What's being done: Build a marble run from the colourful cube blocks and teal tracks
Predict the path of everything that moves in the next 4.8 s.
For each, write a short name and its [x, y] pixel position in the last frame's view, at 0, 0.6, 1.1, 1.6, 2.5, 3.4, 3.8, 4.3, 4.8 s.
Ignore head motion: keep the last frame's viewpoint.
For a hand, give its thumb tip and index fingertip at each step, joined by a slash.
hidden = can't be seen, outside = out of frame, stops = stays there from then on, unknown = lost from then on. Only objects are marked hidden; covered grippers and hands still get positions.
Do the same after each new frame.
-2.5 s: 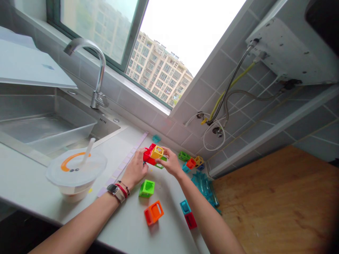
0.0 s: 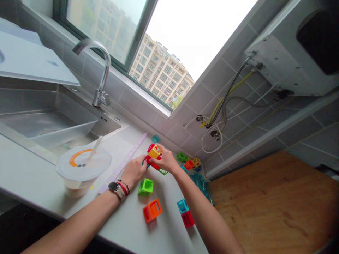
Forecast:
lavender-blue cube block: [198, 169] [198, 169] hidden hidden hidden [197, 167] [204, 163] [159, 164] [147, 144]
left hand: [146, 160]/[148, 159] [149, 162]/[149, 152] [147, 162]/[150, 152] [148, 161]/[150, 151] [150, 161]/[151, 150] [148, 162]/[151, 151] [147, 162]/[150, 152] [146, 163]/[150, 152] [146, 163]/[150, 155]
right hand: [151, 160]/[155, 145] [152, 163]/[153, 142] [188, 149]/[190, 145] [185, 167]/[187, 160] [201, 166]/[200, 162] [198, 168]/[197, 165] [205, 158]/[203, 156] [159, 165]/[163, 155] [145, 147]/[149, 139]

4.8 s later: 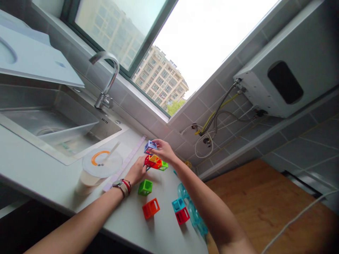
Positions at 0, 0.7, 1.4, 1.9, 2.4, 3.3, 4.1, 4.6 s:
left hand: [146, 165]/[150, 157] [147, 164]/[149, 159] [147, 164]/[147, 158] [142, 163]/[144, 154] [136, 174]/[140, 165] [136, 203]/[152, 192] [142, 189]/[145, 189] [172, 183]/[172, 182]
right hand: [148, 150]/[151, 143] [147, 158]/[150, 145] [176, 219]/[176, 210] [170, 230]/[165, 229] [170, 228]/[167, 227] [184, 226]/[180, 224] [183, 223]/[180, 223] [181, 230]/[181, 227]

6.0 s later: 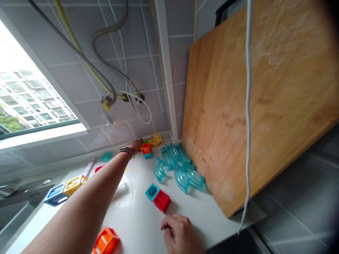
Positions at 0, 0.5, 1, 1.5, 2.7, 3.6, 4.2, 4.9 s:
green cube block with a round opening: hidden [136, 150] hidden hidden [130, 153] hidden hidden outside
green cube block: [140, 147] [140, 147] [140, 147] hidden hidden hidden hidden outside
left hand: [144, 149]/[144, 143] [141, 151]/[140, 145] [140, 152]/[138, 147] [140, 150]/[138, 146] [134, 155]/[134, 149] unknown
right hand: [170, 233]/[161, 233] [172, 230]/[164, 231] [174, 229]/[166, 231] [174, 228]/[167, 229] [173, 226]/[166, 230] [173, 227]/[165, 229] [172, 227]/[165, 230] outside

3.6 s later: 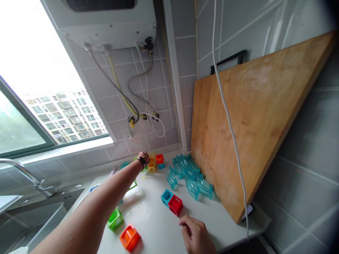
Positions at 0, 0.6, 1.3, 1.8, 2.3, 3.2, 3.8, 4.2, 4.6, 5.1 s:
green cube block with a round opening: hidden hidden outside outside outside outside [135, 159] [131, 167] [128, 171] [128, 171]
green cube block: hidden hidden outside outside [211, 213] [209, 213] stops
right hand: [187, 227]/[180, 228] [186, 226]/[180, 228] outside outside [209, 221]/[211, 199] [211, 225]/[210, 206] stops

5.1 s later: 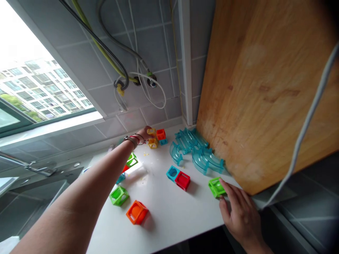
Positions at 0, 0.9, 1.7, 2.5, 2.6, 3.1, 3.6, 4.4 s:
yellow cube block: [153, 143] [151, 177] [166, 236] [171, 130] [172, 125] [175, 131] stops
yellow cube block: hidden [135, 170] outside [98, 237] [100, 235] [100, 233] [87, 246] outside
yellow cube block: [151, 133] [124, 179] outside outside outside outside outside outside
left hand: [156, 140]/[152, 131] [134, 183]/[127, 174] outside/[133, 242] [89, 230]/[110, 217] [91, 229]/[111, 216] [86, 230]/[107, 213] [68, 240]/[100, 209] [80, 245]/[107, 206]
right hand: [222, 198]/[221, 180] [206, 218]/[199, 195] [159, 228]/[158, 214] unknown

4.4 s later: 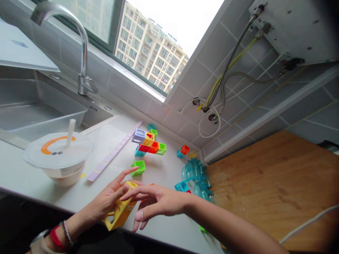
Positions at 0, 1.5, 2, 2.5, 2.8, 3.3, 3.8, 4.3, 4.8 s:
yellow cube block: [128, 193] [197, 149] [189, 146] stops
yellow cube block: [116, 215] [119, 213] [118, 213] [118, 213] [119, 212] [124, 203] stops
orange cube block: [149, 194] [149, 194] [149, 194] [149, 194] [149, 194] [149, 194] [152, 191] [184, 169] [201, 150]
left hand: [130, 184]/[138, 168] [133, 186]/[140, 181] [134, 186]/[140, 181] [131, 186]/[139, 182] [131, 183]/[139, 181] [133, 178]/[137, 180] stops
right hand: [137, 227]/[119, 205] [195, 146]/[198, 144] [186, 143]/[189, 142] [198, 144]/[199, 146] [195, 157]/[196, 157] [178, 181]/[178, 176] [147, 203]/[152, 185] [183, 174]/[187, 163] [200, 155]/[200, 146]

